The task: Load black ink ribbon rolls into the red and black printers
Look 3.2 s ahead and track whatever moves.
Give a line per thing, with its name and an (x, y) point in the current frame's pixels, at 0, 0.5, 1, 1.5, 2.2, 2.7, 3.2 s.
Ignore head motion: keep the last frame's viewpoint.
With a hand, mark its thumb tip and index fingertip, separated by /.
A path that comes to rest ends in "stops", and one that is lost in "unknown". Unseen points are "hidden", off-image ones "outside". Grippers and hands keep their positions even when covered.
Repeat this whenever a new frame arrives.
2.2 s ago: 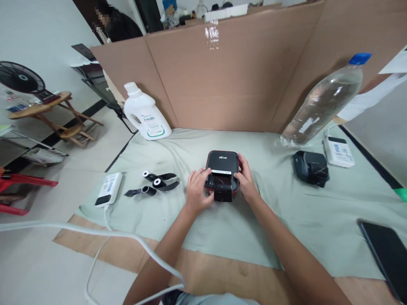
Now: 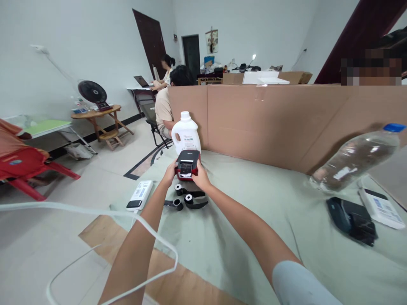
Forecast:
small black printer: (351, 219) (351, 219) (322, 215) (244, 200) (252, 204) (255, 201) (256, 202)
left hand: (178, 165)/(180, 158) (225, 209)/(235, 202) (274, 294)/(280, 263) (273, 293)/(275, 265) (238, 196)/(238, 196) (241, 194)/(238, 197) (244, 194)/(239, 196)
right hand: (190, 174)/(196, 158) (309, 191)/(327, 180) (309, 207)/(328, 199) (238, 197)/(250, 188) (260, 200)/(257, 191) stops

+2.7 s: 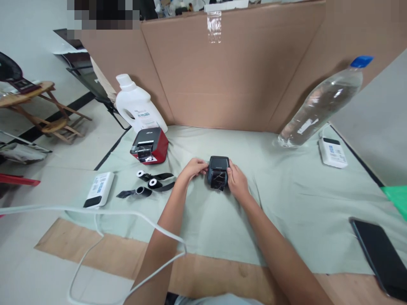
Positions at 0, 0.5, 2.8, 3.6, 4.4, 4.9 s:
left hand: (211, 166)/(207, 169) (213, 166)/(208, 169) (227, 177)/(223, 181) (208, 167)/(207, 168) (211, 161)/(213, 154) (210, 155)/(209, 163)

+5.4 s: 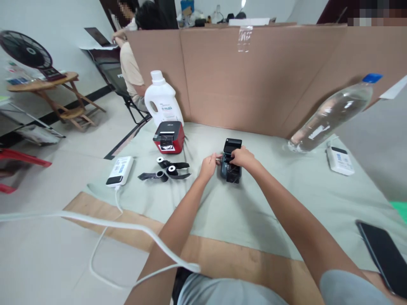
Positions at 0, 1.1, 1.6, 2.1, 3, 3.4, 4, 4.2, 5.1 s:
black ink ribbon roll: (163, 162) (163, 162) (160, 163) (231, 144) (230, 160) (231, 162) (231, 163) (231, 164) (233, 161)
black ink ribbon roll: (231, 161) (178, 157) (185, 155) stops
right hand: (230, 163)/(231, 158) (177, 157)/(180, 152) (160, 163)/(156, 160) (236, 145)/(238, 141) (234, 156)/(232, 152) (235, 157)/(232, 151) (236, 158)/(234, 154) (236, 158)/(233, 154) (239, 150)/(239, 145)

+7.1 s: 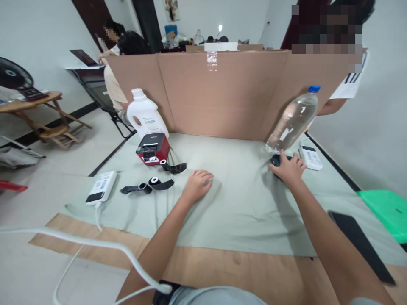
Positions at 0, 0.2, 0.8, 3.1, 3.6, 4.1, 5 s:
red and black printer: (153, 149) (153, 149) (153, 149) (198, 158) (213, 170) stops
black ink ribbon roll: (165, 165) (163, 163) (163, 182) (151, 201) stops
left hand: (210, 180)/(213, 176) (184, 167)/(188, 162) (168, 182)/(168, 176) (185, 161)/(186, 152) (200, 173)/(199, 166) (201, 170)/(193, 174) (202, 172)/(192, 173)
right hand: (268, 165)/(279, 153) (253, 173)/(258, 160) (249, 178)/(251, 167) unknown

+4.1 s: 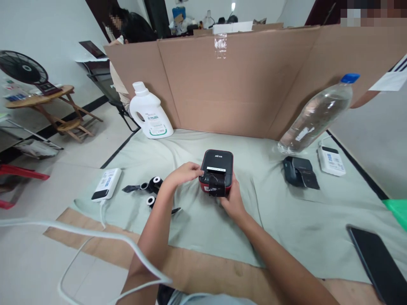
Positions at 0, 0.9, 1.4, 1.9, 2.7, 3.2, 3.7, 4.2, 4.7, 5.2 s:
black ink ribbon roll: hidden hidden hidden hidden (216, 176) (217, 172) (216, 166) (143, 155) (146, 171) (148, 172)
left hand: (203, 173)/(196, 177) (204, 175)/(194, 176) (205, 177)/(194, 176) (204, 178)/(194, 175) (203, 177)/(194, 176) (215, 170)/(221, 167) (216, 169)/(220, 167) (151, 159)/(150, 152) (151, 172)/(149, 164) (156, 207)/(155, 197)

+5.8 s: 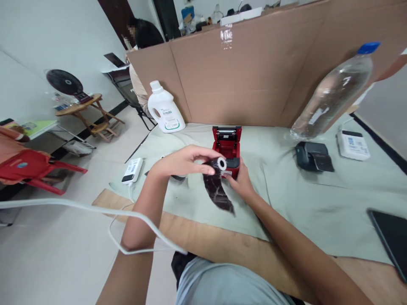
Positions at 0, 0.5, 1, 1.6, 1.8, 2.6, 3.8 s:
red and black printer: (228, 152) (227, 156) (226, 155) (226, 154) (225, 155) (226, 155) (169, 135)
black ink ribbon roll: (216, 165) (227, 154) (227, 155) (223, 154) (222, 156) hidden hidden
left hand: (215, 171)/(222, 159) (227, 154)/(231, 150) (231, 149)/(233, 149) (224, 170)/(231, 167) (226, 172)/(234, 169) (211, 161)/(216, 154) (159, 135)/(163, 128)

